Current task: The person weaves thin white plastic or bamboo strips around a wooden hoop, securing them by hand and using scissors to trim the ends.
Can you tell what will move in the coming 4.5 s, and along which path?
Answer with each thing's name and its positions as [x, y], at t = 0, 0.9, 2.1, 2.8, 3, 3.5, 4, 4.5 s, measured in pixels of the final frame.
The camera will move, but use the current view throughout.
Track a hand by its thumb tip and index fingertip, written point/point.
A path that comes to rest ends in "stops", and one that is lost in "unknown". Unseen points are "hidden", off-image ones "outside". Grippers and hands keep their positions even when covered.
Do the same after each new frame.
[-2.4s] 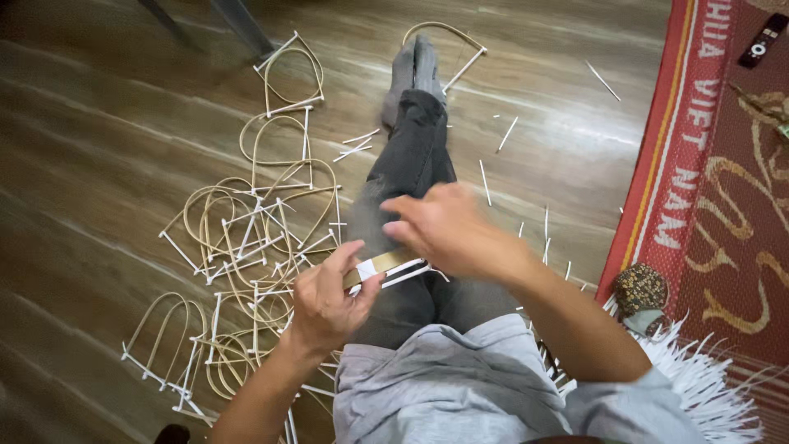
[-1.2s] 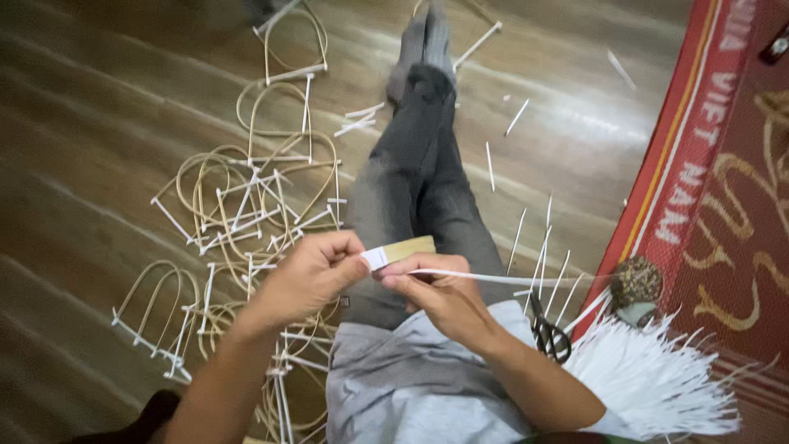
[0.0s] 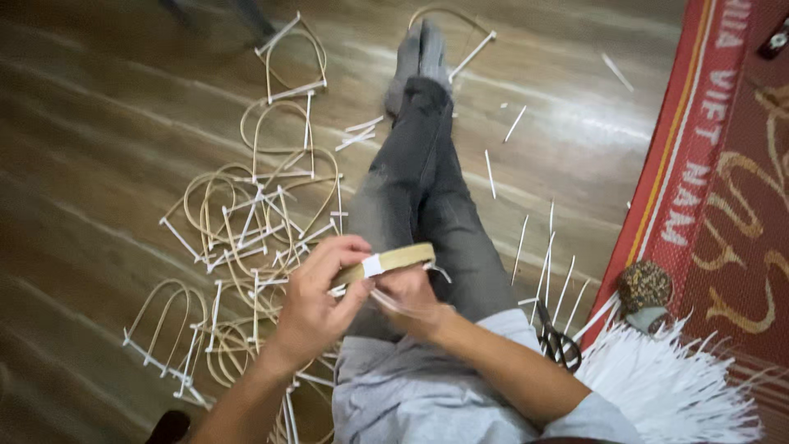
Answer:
bamboo hoop frame with white crossbars: [385, 261] [394, 270] [367, 274] [388, 254] [387, 251] [390, 249] stops
thin white binding strip: [392, 302] [359, 249] [424, 340] [415, 248] [424, 266] stops
left hand: [363, 275]/[363, 255] [375, 279]/[372, 254] [379, 274]/[366, 257] [383, 261]/[371, 246] [383, 263]/[371, 247] [390, 259]/[377, 243] [387, 261]/[376, 245] [393, 265]/[381, 249]
right hand: [364, 280]/[359, 277] [364, 269]/[335, 247] [391, 275]/[380, 251] [409, 273]/[402, 262] [409, 267]/[401, 253] [406, 264]/[398, 252] [408, 272]/[409, 269] [409, 267]/[404, 260]

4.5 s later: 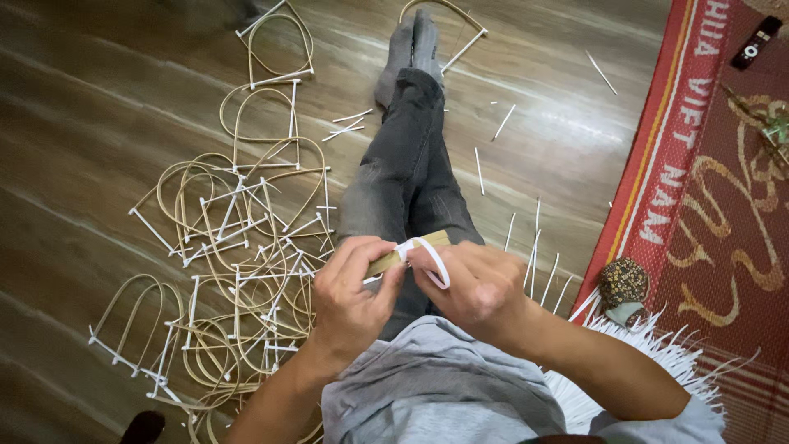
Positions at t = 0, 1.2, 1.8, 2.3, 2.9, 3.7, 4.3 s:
bamboo hoop frame with white crossbars: [403, 252] [417, 279] [406, 266] [400, 252] [408, 256] [391, 273] [402, 278]
thin white binding strip: [438, 261] [445, 191] [402, 250] [455, 330] [415, 330] [347, 322] [362, 352]
left hand: [400, 263]/[389, 246] [399, 290]/[392, 276] [389, 275]/[399, 263] [361, 268]/[376, 249] [407, 266]/[395, 245] [392, 288]/[395, 257] [400, 296]/[397, 285]
right hand: [418, 265]/[416, 258] [513, 107]/[516, 90] [400, 242]/[399, 243] [423, 293]/[426, 289] [415, 300]/[406, 290] [400, 314]/[399, 307] [409, 289]/[398, 270]

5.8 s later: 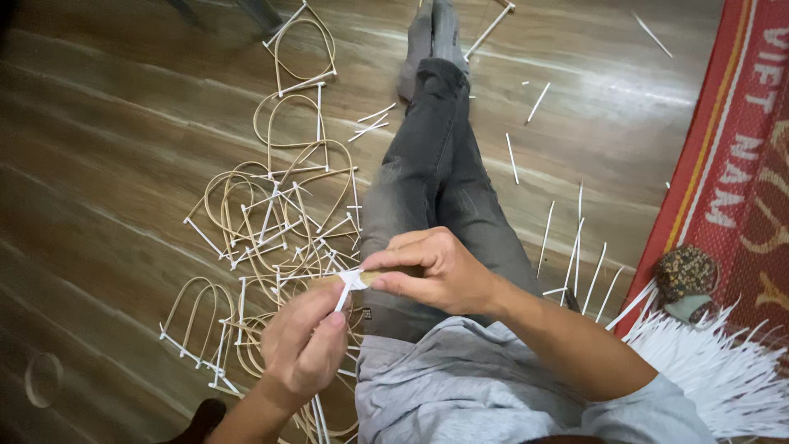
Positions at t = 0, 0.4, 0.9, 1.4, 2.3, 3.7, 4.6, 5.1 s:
bamboo hoop frame with white crossbars: [361, 279] [359, 280] [354, 282] [354, 287] [352, 284] [348, 281] [344, 284] [343, 284]
thin white binding strip: [343, 300] [329, 308] [333, 304] [337, 305] [330, 307] [320, 312] [316, 321] [312, 321]
left hand: [347, 302]/[331, 313] [344, 310]/[347, 301] [346, 301]/[341, 297] [334, 310]/[332, 299] [334, 314]/[328, 309] [326, 317]/[322, 313] stops
right hand: [379, 285]/[364, 271] [378, 284]/[363, 271] [373, 287]/[357, 271] [361, 304]/[344, 283] [364, 298]/[349, 278] [351, 311]/[340, 291] stops

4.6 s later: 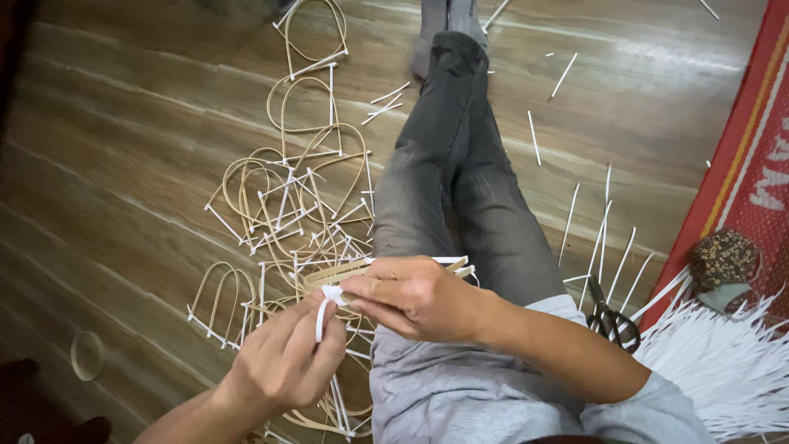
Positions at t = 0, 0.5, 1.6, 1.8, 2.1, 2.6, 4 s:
bamboo hoop frame with white crossbars: [349, 280] [347, 280] [345, 285] [344, 284] [344, 283] [348, 286] [381, 295]
thin white binding strip: [320, 318] [316, 320] [323, 326] [321, 329] [326, 328] [335, 327] [380, 329]
left hand: [330, 316]/[330, 310] [328, 317]/[324, 315] [330, 326]/[329, 321] [331, 333]/[329, 327] [337, 333]/[331, 326] [326, 329]/[327, 312] [365, 282]/[368, 286]
right hand: [356, 309]/[341, 288] [356, 307]/[340, 284] [357, 313]/[343, 294] [358, 313]/[342, 294] [358, 310]/[342, 290] [367, 310]/[346, 290] [400, 308]/[376, 291]

